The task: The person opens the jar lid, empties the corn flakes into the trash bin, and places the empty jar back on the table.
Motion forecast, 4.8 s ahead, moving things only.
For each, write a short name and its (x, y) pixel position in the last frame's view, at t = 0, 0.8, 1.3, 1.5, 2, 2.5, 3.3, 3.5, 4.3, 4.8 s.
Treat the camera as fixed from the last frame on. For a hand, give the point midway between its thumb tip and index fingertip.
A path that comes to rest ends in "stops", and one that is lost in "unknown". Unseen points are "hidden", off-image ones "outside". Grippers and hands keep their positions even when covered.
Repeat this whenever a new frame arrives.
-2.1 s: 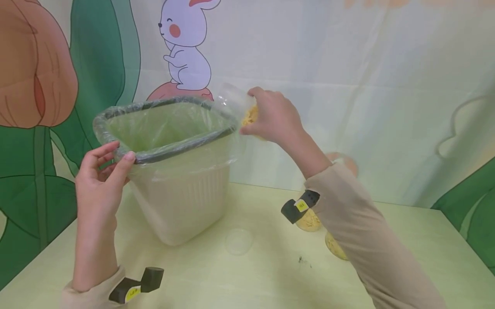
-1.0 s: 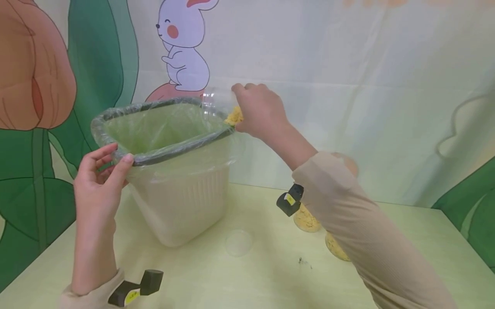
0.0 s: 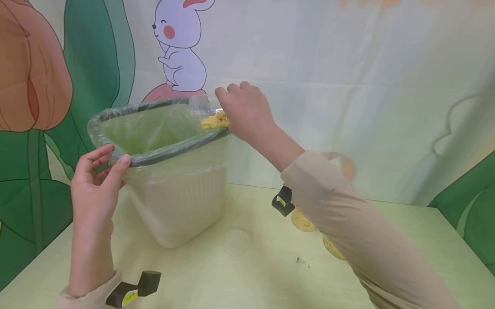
small clear plastic jar: (215, 112) (211, 116) (209, 116) (208, 116) (206, 116) (201, 117) (202, 106) (202, 103) (207, 102) (209, 112)
right hand: (231, 113) (227, 110) (226, 110) (225, 110) (219, 109) (215, 108) unknown

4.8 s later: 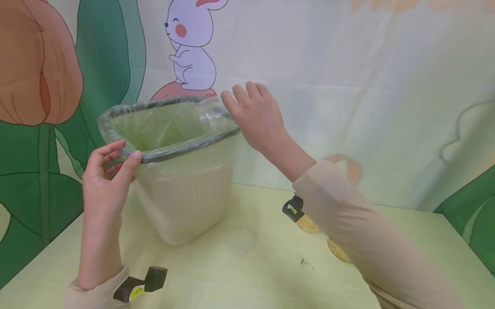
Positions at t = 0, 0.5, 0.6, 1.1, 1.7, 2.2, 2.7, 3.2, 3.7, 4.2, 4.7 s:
small clear plastic jar: (220, 112) (224, 112) (225, 113) (232, 109) (244, 110) (252, 117) (259, 130) (261, 146) (261, 161) (262, 170) (263, 181)
right hand: (239, 105) (242, 105) (243, 105) (247, 112) (253, 119) (259, 125) (263, 137) (264, 151) (265, 163) (265, 173) (265, 184)

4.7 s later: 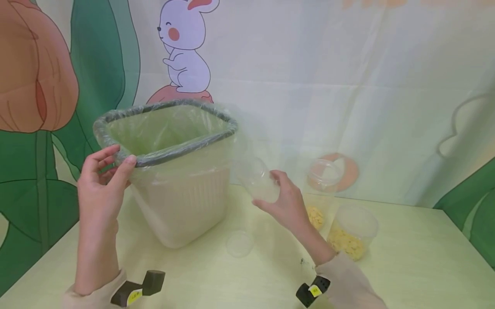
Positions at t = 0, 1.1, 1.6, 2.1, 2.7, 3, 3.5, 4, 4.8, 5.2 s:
small clear plastic jar: (259, 181) (261, 199) (261, 204) (260, 209) (262, 213) stops
right hand: (261, 184) (262, 198) (262, 202) (261, 207) (262, 208) (263, 208) (263, 211) (262, 212) (265, 213) (269, 214)

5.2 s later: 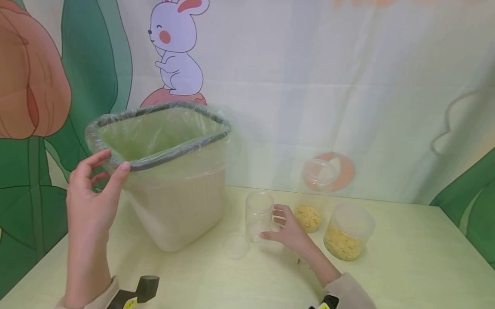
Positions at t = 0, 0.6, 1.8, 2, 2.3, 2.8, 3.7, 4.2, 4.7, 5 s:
left hand: (126, 156) (127, 158) (149, 164) (157, 165) (173, 169) (204, 177) (259, 194) (280, 193) (296, 187) (304, 182)
right hand: (265, 214) (272, 213) (283, 203) (285, 201) (289, 198) (299, 191) (321, 181) (326, 180) stops

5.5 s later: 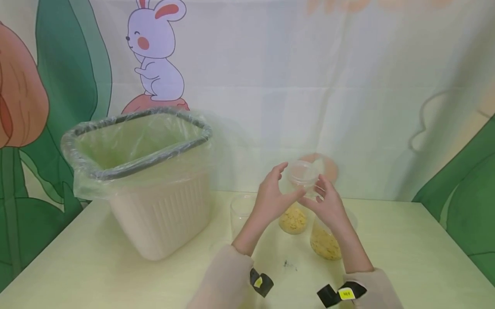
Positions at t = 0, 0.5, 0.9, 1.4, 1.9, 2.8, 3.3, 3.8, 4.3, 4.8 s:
tall clear jar of corn flakes: (298, 199) (298, 199) (297, 199) (294, 200) (291, 193) (282, 190) (279, 190) (279, 195) (281, 199) (284, 199)
clear round lid of the tall jar: (302, 173) (301, 171) (300, 172) (296, 173) (287, 168) (269, 166) (259, 171) (254, 179) (254, 182) (255, 184)
left hand: (292, 173) (295, 169) (294, 170) (292, 172) (286, 167) (268, 164) (260, 169) (254, 178) (255, 181) (253, 182)
right hand: (303, 181) (302, 183) (301, 184) (297, 184) (291, 186) (284, 188) (283, 191) (283, 196) (285, 198) (286, 200)

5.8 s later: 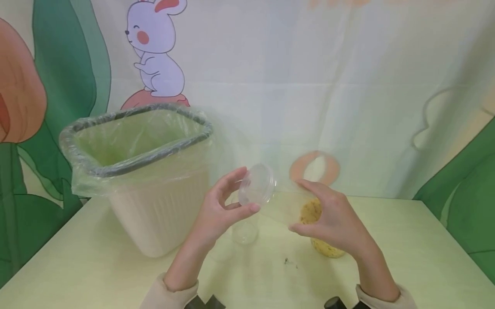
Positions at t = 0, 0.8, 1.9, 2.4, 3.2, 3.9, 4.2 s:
clear round lid of the tall jar: (257, 186) (259, 192) (258, 195) (258, 193) (259, 196) stops
left hand: (252, 184) (255, 190) stops

